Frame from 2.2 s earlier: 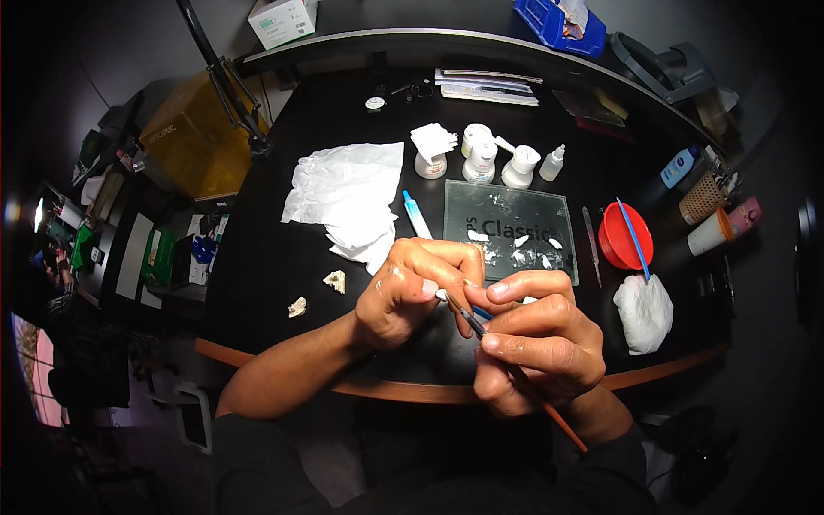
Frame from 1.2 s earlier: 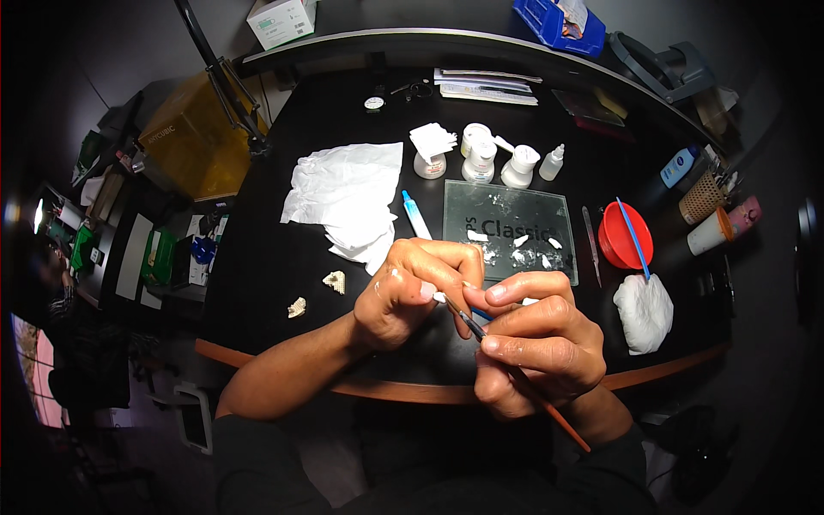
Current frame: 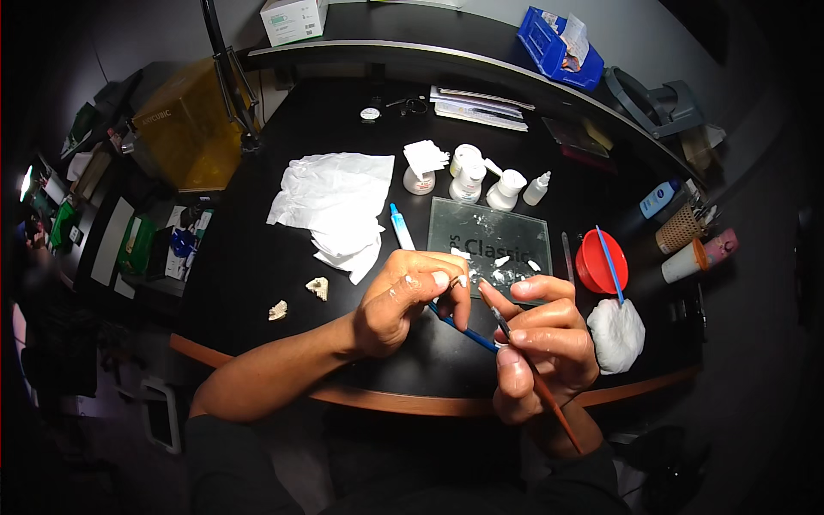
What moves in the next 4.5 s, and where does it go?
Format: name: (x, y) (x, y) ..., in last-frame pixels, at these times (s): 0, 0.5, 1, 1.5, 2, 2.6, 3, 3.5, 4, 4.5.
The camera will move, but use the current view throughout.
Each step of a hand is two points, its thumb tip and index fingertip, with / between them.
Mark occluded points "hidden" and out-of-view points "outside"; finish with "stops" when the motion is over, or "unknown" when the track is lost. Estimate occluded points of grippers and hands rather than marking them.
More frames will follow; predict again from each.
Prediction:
thin paintbrush with orange-brown handle: (536, 377) (523, 364) (563, 325) (568, 320) (592, 312) (579, 321) (582, 321) (585, 316) (531, 366) (505, 378)
small white dental crown on a holder: (461, 281) (455, 282) (475, 286) (475, 300) (468, 298) (453, 295) stops
left hand: (432, 282)/(457, 324) (434, 276)/(442, 328) (454, 277)/(438, 330) (461, 286)/(436, 336) (446, 284)/(433, 337) (432, 277)/(435, 326) (431, 280)/(438, 328) (433, 282)/(444, 328) (426, 293)/(462, 337) (429, 298)/(463, 338)
right hand: (499, 343)/(514, 329) (495, 332)/(506, 327) (531, 314)/(542, 300) (534, 315)/(544, 305) (562, 299)/(569, 289) (548, 300)/(551, 300) (549, 299)/(552, 299) (557, 293)/(559, 291) (489, 342)/(508, 323) (465, 356)/(484, 348)

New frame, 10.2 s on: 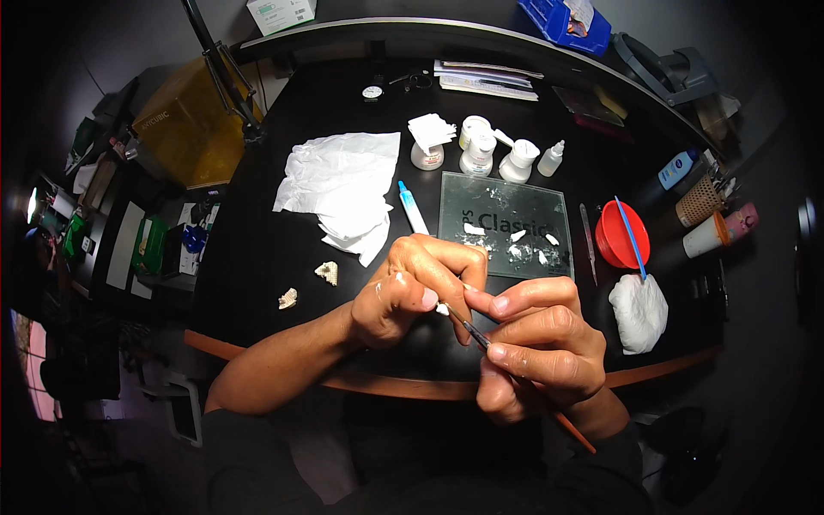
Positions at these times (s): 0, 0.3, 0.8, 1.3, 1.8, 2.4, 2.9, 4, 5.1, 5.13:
right hand: (482, 353)/(490, 354) (479, 359)/(490, 356) (473, 362)/(488, 357) (468, 373)/(486, 358) (468, 373)/(484, 359) (468, 369)/(487, 358) (477, 361)/(492, 358) stops

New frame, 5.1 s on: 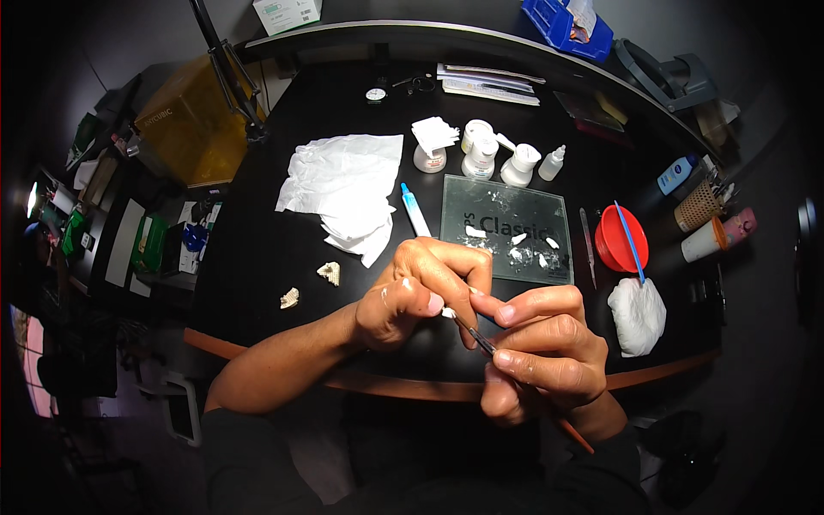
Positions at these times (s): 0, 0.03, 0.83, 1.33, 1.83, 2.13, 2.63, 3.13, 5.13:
thin paintbrush with orange-brown handle: (524, 382) (524, 382) (524, 382) (532, 377) (529, 377) (529, 374) (553, 356) (544, 363) (538, 366)
small white dental crown on a holder: (448, 313) (448, 314) (446, 313) (448, 313) (448, 312) (448, 310) (464, 291) (450, 299) (442, 311)
left hand: (427, 315)/(480, 331) (423, 319)/(483, 329) (423, 319)/(483, 329) (423, 317)/(486, 325) (423, 319)/(491, 323) (432, 312)/(475, 335) (434, 296)/(481, 329) (433, 305)/(474, 330) (421, 316)/(462, 334)
right hand: (479, 362)/(494, 355) (479, 362)/(494, 355) (479, 364)/(496, 359) (493, 350)/(500, 352) (489, 351)/(498, 350) (490, 347)/(502, 348) (516, 330)/(535, 318) (512, 340)/(527, 333) (495, 349)/(506, 344)

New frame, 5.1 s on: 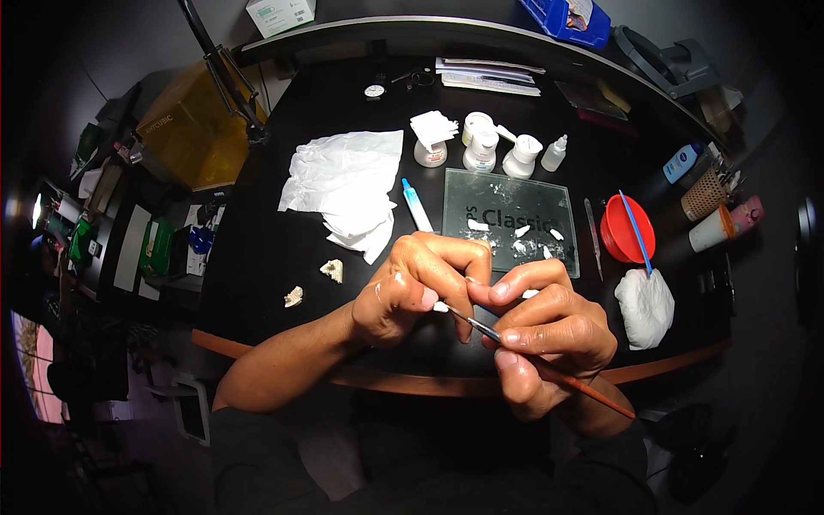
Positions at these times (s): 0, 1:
thin paintbrush with orange-brown handle: (538, 362) (582, 336)
small white dental crown on a holder: (440, 306) (452, 290)
left hand: (418, 312)/(463, 330) (427, 297)/(454, 327)
right hand: (495, 345)/(504, 340) (550, 306)/(559, 294)

